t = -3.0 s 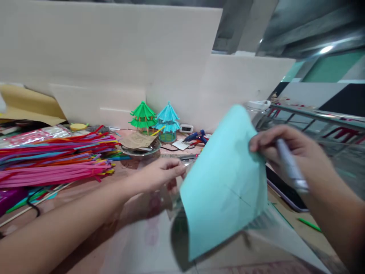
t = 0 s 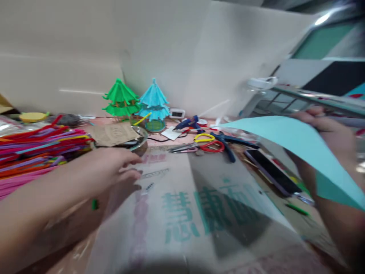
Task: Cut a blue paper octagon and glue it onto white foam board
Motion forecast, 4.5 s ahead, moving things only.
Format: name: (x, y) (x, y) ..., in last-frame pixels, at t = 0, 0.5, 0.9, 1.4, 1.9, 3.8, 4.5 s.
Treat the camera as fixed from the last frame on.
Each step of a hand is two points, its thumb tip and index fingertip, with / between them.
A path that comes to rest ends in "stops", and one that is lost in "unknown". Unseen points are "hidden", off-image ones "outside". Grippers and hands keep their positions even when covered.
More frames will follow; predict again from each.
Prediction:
light blue paper sheet: hidden (282, 200) (189, 213) (186, 203) stops
lavender pen: hidden (352, 128) (244, 191) (262, 188) (235, 175) (222, 198) (241, 223)
clear triangle ruler: (149, 180) (149, 178) (150, 177) (163, 192) stops
brown printed paper piece: (113, 134) (113, 134) (113, 134) (113, 134) (119, 121) (204, 155) (204, 155)

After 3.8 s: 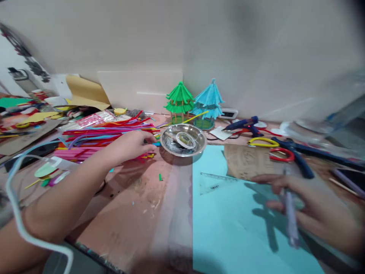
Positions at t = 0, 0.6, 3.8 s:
lavender pen: (290, 209) (317, 248) (280, 209)
brown printed paper piece: (251, 162) (251, 162) (256, 177)
round metal plate: (182, 141) (176, 136) (177, 110)
left hand: (156, 146)/(156, 145) (166, 146)/(163, 148) (162, 127)/(162, 133)
right hand: (261, 205)/(267, 198) (296, 253)/(282, 218) (258, 197)/(269, 199)

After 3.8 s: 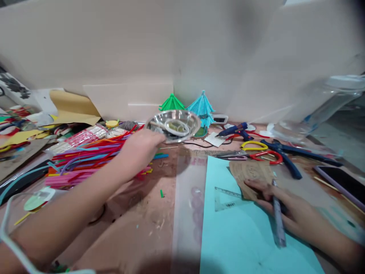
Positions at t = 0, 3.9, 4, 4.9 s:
lavender pen: (278, 215) (267, 179) (213, 181) (268, 189)
clear triangle ruler: (225, 198) (235, 203) (229, 202) (231, 200)
brown printed paper piece: (252, 179) (218, 133) (175, 146) (170, 165)
round metal plate: (173, 126) (174, 168) stops
left hand: (159, 143)/(160, 149) (232, 212)/(231, 198) (235, 210)/(232, 196) (220, 192)/(232, 192)
right hand: (257, 204)/(267, 205) (261, 165)/(248, 161) (210, 166)/(201, 166) (255, 190)/(263, 178)

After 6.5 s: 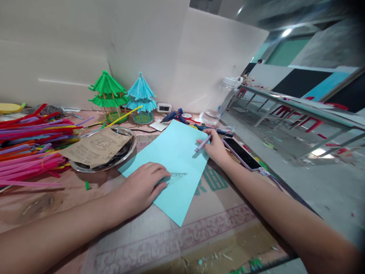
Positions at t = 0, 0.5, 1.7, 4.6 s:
light blue paper sheet: (174, 164) (171, 164) (172, 163) (172, 155)
lavender pen: (202, 145) (183, 161) (198, 158) (198, 162)
clear triangle ruler: (173, 179) (172, 182) (194, 182) (175, 167)
left hand: (166, 185)/(171, 180) (164, 188)/(164, 181) (196, 215)/(198, 195) (176, 190)/(181, 179)
right hand: (198, 140)/(204, 134) (168, 157)/(170, 156) (180, 151)/(181, 155) (184, 164)/(185, 164)

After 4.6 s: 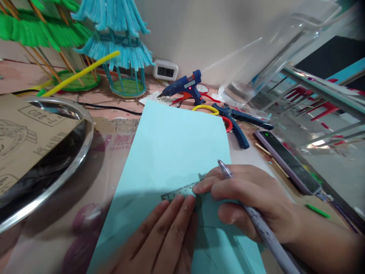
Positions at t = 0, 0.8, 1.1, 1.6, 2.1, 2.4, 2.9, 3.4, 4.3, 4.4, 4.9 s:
lavender pen: (258, 221) (257, 222) (257, 221) (257, 223) (258, 223) (258, 224) (260, 226) (270, 227) (227, 163) (227, 165) (240, 189)
left hand: (186, 255)/(195, 219) (181, 253)/(193, 220) (180, 251)/(193, 218) (181, 253)/(194, 219) (181, 251)/(193, 220) (182, 253)/(194, 219) (182, 252)/(193, 218) (195, 269)/(194, 215) stops
right hand: (216, 217)/(211, 203) (221, 225)/(212, 208) (221, 221)/(211, 206) (220, 219)/(210, 205) (223, 224)/(211, 207) (222, 223)/(211, 204) (224, 222)/(210, 205) (225, 216)/(206, 195) (156, 190)/(185, 185) (156, 190)/(183, 186) (157, 190)/(187, 195)

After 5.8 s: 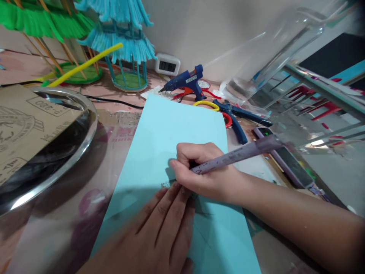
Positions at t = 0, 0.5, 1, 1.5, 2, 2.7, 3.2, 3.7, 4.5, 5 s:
light blue paper sheet: (174, 164) (174, 164) (174, 164) (174, 164) (174, 164) (174, 164) (174, 164) (191, 188) (179, 186) (180, 183)
lavender pen: (233, 157) (236, 152) (236, 150) (232, 143) (230, 157) (225, 161) (219, 125) (251, 155) (243, 142) (242, 145)
clear triangle ruler: (178, 188) (179, 188) (178, 187) (180, 187) (176, 190) (176, 190) (193, 215) (166, 187) (151, 207) (156, 236)
left hand: (191, 246)/(189, 205) (191, 247)/(191, 206) (187, 250)/(190, 206) (187, 247)/(189, 205) (191, 244)/(191, 205) (186, 245)/(190, 203) outside/(193, 248) (146, 228)/(155, 184) (133, 244)/(146, 217) (145, 219)/(150, 182)
right hand: (172, 165)/(196, 173) (181, 167)/(203, 171) (184, 166)/(205, 169) (182, 160)/(206, 165) (159, 170)/(187, 178) (158, 173)/(185, 178) (175, 132)/(194, 140) (205, 139)/(204, 161) (201, 138)/(198, 160) (201, 134)/(196, 158)

